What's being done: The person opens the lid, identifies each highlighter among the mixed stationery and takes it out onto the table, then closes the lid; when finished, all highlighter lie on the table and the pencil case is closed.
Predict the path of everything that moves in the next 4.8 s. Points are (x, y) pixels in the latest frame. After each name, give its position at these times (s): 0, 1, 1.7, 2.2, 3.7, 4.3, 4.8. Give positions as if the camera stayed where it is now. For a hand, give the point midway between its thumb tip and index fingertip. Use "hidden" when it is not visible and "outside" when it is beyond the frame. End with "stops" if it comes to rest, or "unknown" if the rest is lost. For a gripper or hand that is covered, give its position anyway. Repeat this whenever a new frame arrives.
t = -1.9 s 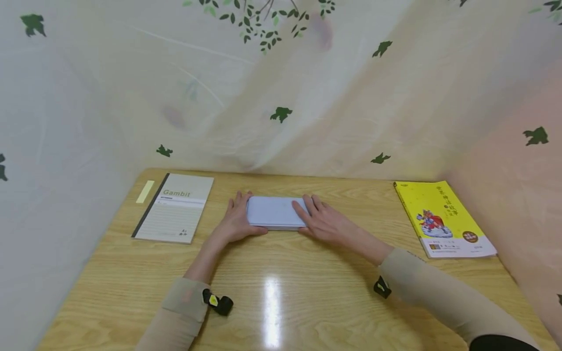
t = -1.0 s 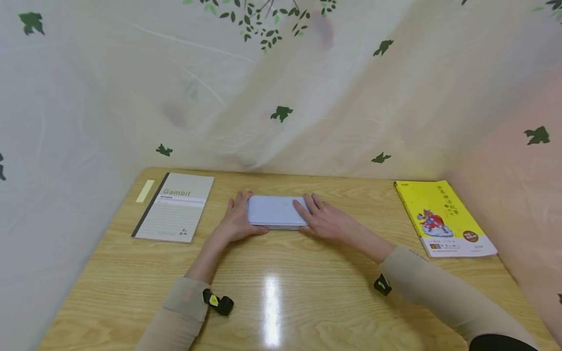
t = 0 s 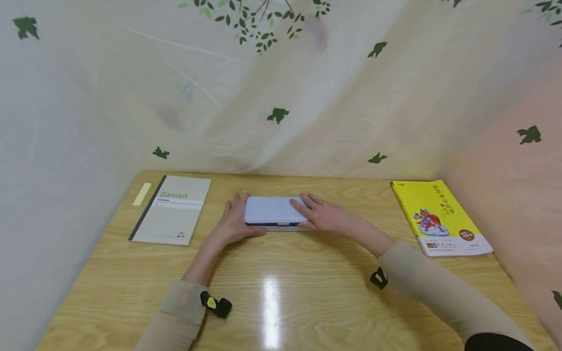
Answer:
light blue pencil case: (279, 212) (281, 211) (282, 205) (282, 200) stops
right hand: (297, 214) (295, 198) (301, 183) (306, 175) (314, 181) (328, 179) (309, 191)

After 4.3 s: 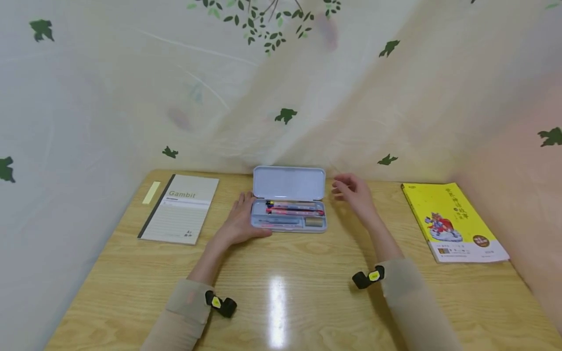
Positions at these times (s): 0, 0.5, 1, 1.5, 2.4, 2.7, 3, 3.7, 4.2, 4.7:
pink and purple highlighter: hidden hidden (290, 206) (289, 207) (289, 208) (295, 207) (314, 205) (351, 197) (355, 196) (354, 201)
right hand: (337, 180) (316, 192) (302, 208) (301, 213) (303, 213) (310, 210) (328, 205) (360, 197) (365, 196) (364, 201)

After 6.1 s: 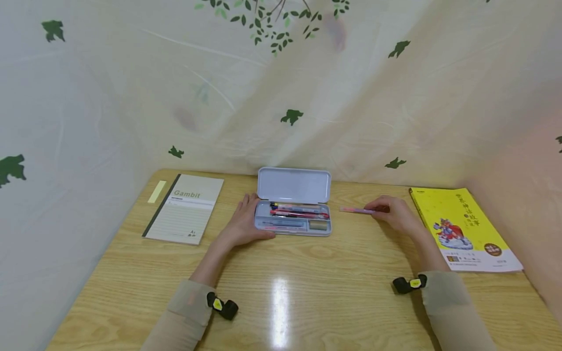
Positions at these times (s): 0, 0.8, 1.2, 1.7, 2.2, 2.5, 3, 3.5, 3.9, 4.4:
right hand: (369, 211) (369, 211) (369, 211) (369, 199) (341, 192) (319, 196) (307, 205) (306, 212) stops

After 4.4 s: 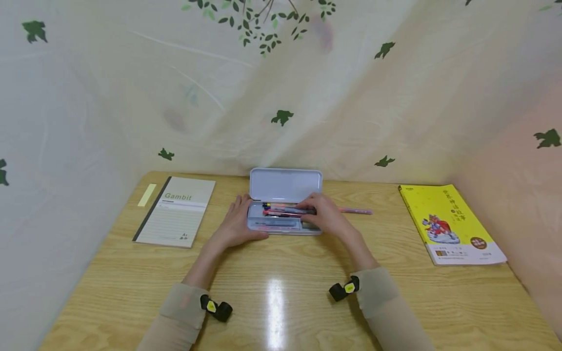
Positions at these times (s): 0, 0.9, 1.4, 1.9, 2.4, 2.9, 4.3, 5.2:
blue highlighter: (289, 210) (289, 211) (289, 210) (296, 206) (329, 211) (351, 214) (353, 221) (353, 220)
right hand: (300, 213) (299, 214) (300, 212) (309, 210) (337, 212) (358, 214) (362, 221) (363, 221)

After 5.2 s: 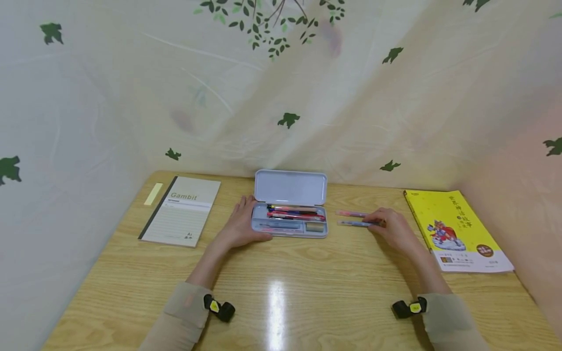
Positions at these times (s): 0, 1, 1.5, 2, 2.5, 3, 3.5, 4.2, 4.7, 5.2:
right hand: (367, 225) (366, 220) (336, 205) (305, 206) (304, 211) (304, 212) (303, 213) (303, 216) (304, 214) (308, 212)

